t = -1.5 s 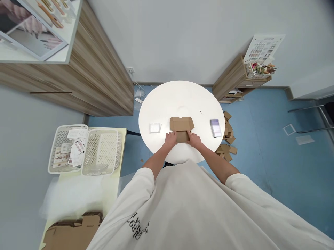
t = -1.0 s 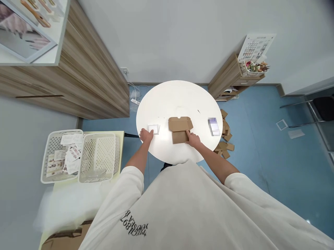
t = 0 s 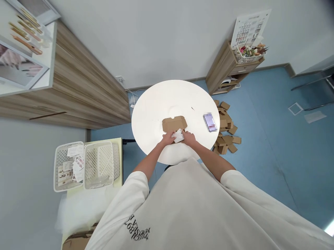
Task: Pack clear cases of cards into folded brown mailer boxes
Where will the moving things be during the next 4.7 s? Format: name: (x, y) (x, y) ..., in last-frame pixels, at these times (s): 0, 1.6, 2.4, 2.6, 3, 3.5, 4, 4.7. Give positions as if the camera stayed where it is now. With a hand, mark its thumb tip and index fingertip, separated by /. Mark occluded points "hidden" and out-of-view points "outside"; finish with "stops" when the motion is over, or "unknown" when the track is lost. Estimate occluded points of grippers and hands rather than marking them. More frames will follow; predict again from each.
brown cardboard mailer box: (175, 129) (175, 131) (176, 134) (176, 133) (176, 136) (177, 136) (177, 132) (177, 133)
left hand: (175, 137)/(175, 135) (163, 127)/(162, 125) (159, 124)/(168, 129) (160, 123)/(168, 128) (170, 142)/(170, 138) (172, 146)/(169, 137) (168, 135)/(168, 131) (168, 136)/(169, 132)
right hand: (182, 142)/(182, 132) (186, 124)/(186, 121) (191, 121)/(184, 125) (191, 120)/(183, 124) (184, 139)/(184, 137) (186, 141)/(184, 136) (186, 132)/(184, 128) (187, 133)/(184, 127)

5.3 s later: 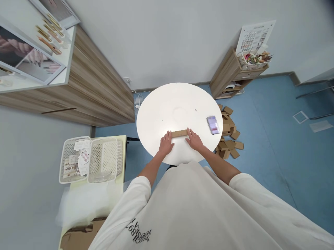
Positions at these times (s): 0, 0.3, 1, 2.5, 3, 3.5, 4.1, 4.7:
brown cardboard mailer box: (180, 133) (180, 133) (179, 137) (214, 127) (242, 123) (237, 129) (237, 129) hidden
left hand: (174, 143)/(172, 132) (172, 143)/(171, 132) (170, 147)/(172, 141) (216, 139)/(217, 133) (246, 136)/(244, 127) (243, 137)/(240, 127) (228, 138)/(226, 130) (196, 146)/(195, 137)
right hand: (187, 138)/(187, 129) (186, 139)/(187, 129) (186, 143)/(186, 138) (229, 137)/(230, 129) (257, 134)/(262, 127) unknown

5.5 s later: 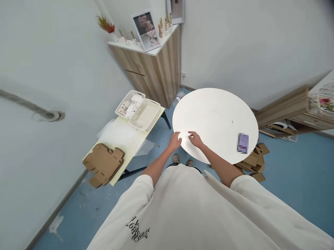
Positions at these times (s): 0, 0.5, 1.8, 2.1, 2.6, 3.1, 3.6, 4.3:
clear hinged plastic case: hidden hidden (128, 118) (144, 113) (195, 125) (209, 136) (209, 135) (209, 131)
left hand: (181, 138)/(181, 133) (156, 133)/(157, 128) (133, 127)/(136, 120) (147, 121)/(149, 114) (190, 133)/(191, 126) (203, 145)/(203, 139) (204, 145)/(204, 141) (203, 137)/(203, 133)
right hand: (190, 136)/(187, 132) (165, 131)/(163, 127) (141, 120)/(140, 120) (156, 116)/(156, 115) (199, 131)/(200, 129) (210, 143)/(210, 142) (210, 143)/(207, 139) (210, 139)/(209, 136)

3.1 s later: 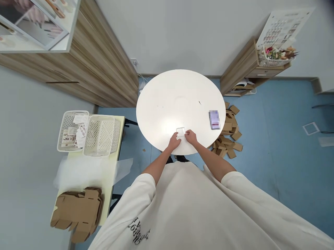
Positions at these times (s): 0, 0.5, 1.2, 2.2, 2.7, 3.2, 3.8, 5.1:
clear hinged plastic case: (181, 132) (180, 131) (179, 129) (179, 125) (178, 125) (178, 127) (177, 128) (175, 126)
left hand: (180, 140)/(178, 134) (180, 140)/(180, 136) (177, 133)/(176, 128) (175, 125)/(176, 124) (175, 126)/(174, 123) (173, 133)/(173, 128) (173, 136)/(173, 130) (83, 141)/(83, 136)
right hand: (187, 135)/(186, 133) (186, 135)/(183, 132) (184, 132)/(182, 129) (183, 124)/(182, 129) (184, 123)/(181, 126) (184, 126)/(184, 123) (182, 134)/(180, 131) (96, 133)/(94, 132)

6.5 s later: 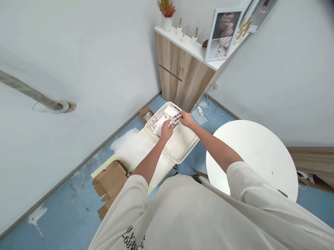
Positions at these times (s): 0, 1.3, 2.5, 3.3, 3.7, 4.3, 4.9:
clear hinged plastic case: (244, 178) (244, 178) (244, 178) (247, 180) (250, 182) (247, 181) (245, 180)
white card with dark press-on nails: (175, 119) (261, 187) (248, 185) (252, 186) (252, 186) (250, 183) (247, 181)
left hand: (171, 125)/(172, 120) (243, 175)/(243, 173) (238, 178)/(237, 172) (244, 177)/(241, 168) (246, 177)/(244, 170) (240, 183)/(241, 176) (237, 191)/(242, 185)
right hand: (181, 118)/(179, 115) (259, 185)/(255, 181) (249, 185)/(247, 180) (252, 181)/(251, 176) (260, 181)/(254, 176) (254, 187)/(250, 180) (242, 193)/(242, 183)

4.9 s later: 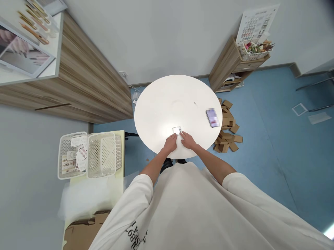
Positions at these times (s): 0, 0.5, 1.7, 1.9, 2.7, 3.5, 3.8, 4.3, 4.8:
clear hinged plastic case: (177, 131) (178, 131) (159, 129) stops
white card with dark press-on nails: (177, 131) (178, 131) (159, 129) stops
left hand: (176, 144)/(179, 136) (177, 146)/(179, 137) (158, 143)/(161, 134) (157, 145)/(161, 135) (161, 164)/(159, 154) (122, 199)/(121, 190) (116, 205)/(118, 197) (115, 205)/(117, 197) (106, 204)/(106, 198)
right hand: (182, 140)/(180, 133) (184, 143)/(180, 135) (166, 142)/(162, 132) (166, 143)/(163, 133) (169, 157)/(165, 151) (130, 188)/(129, 182) (123, 190)/(124, 185) (113, 196)/(116, 193) (107, 193)/(108, 189)

